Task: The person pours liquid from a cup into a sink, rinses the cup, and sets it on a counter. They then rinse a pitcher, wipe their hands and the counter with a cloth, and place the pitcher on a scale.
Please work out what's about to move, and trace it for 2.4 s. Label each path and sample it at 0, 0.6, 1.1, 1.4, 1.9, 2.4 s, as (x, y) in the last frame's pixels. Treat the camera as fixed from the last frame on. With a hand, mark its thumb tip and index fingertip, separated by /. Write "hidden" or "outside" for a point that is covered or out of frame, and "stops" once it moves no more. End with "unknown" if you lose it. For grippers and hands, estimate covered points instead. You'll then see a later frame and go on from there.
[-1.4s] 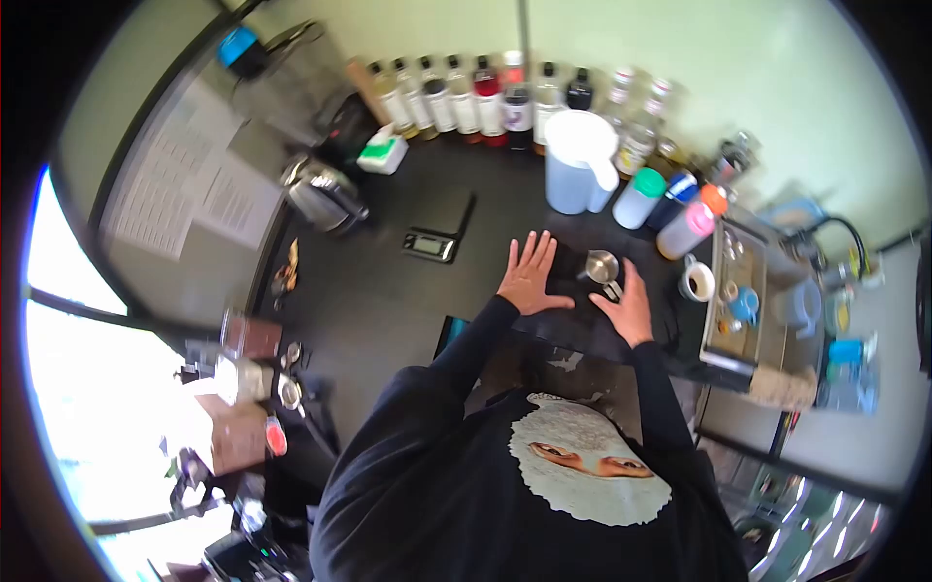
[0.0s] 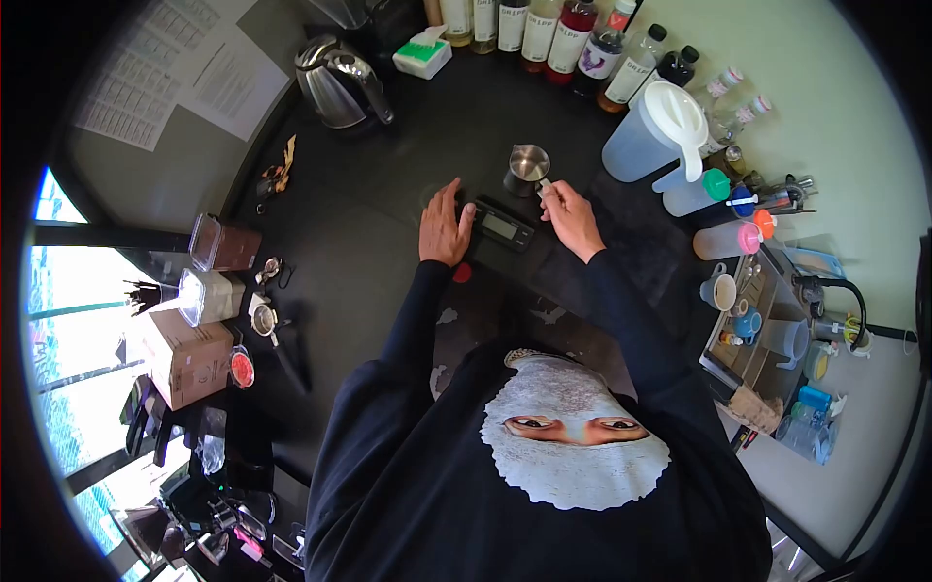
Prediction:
left hand: (470, 203)/(456, 181) (467, 201)/(461, 179) (468, 201)/(461, 180) (448, 237)/(429, 215) (640, 416)/(617, 379) (664, 422)/(643, 383)
right hand: (543, 189)/(544, 200) (531, 273)/(523, 248) (653, 338)/(650, 342) (756, 320)/(757, 316) (773, 224)/(774, 221) (770, 227)/(772, 224)

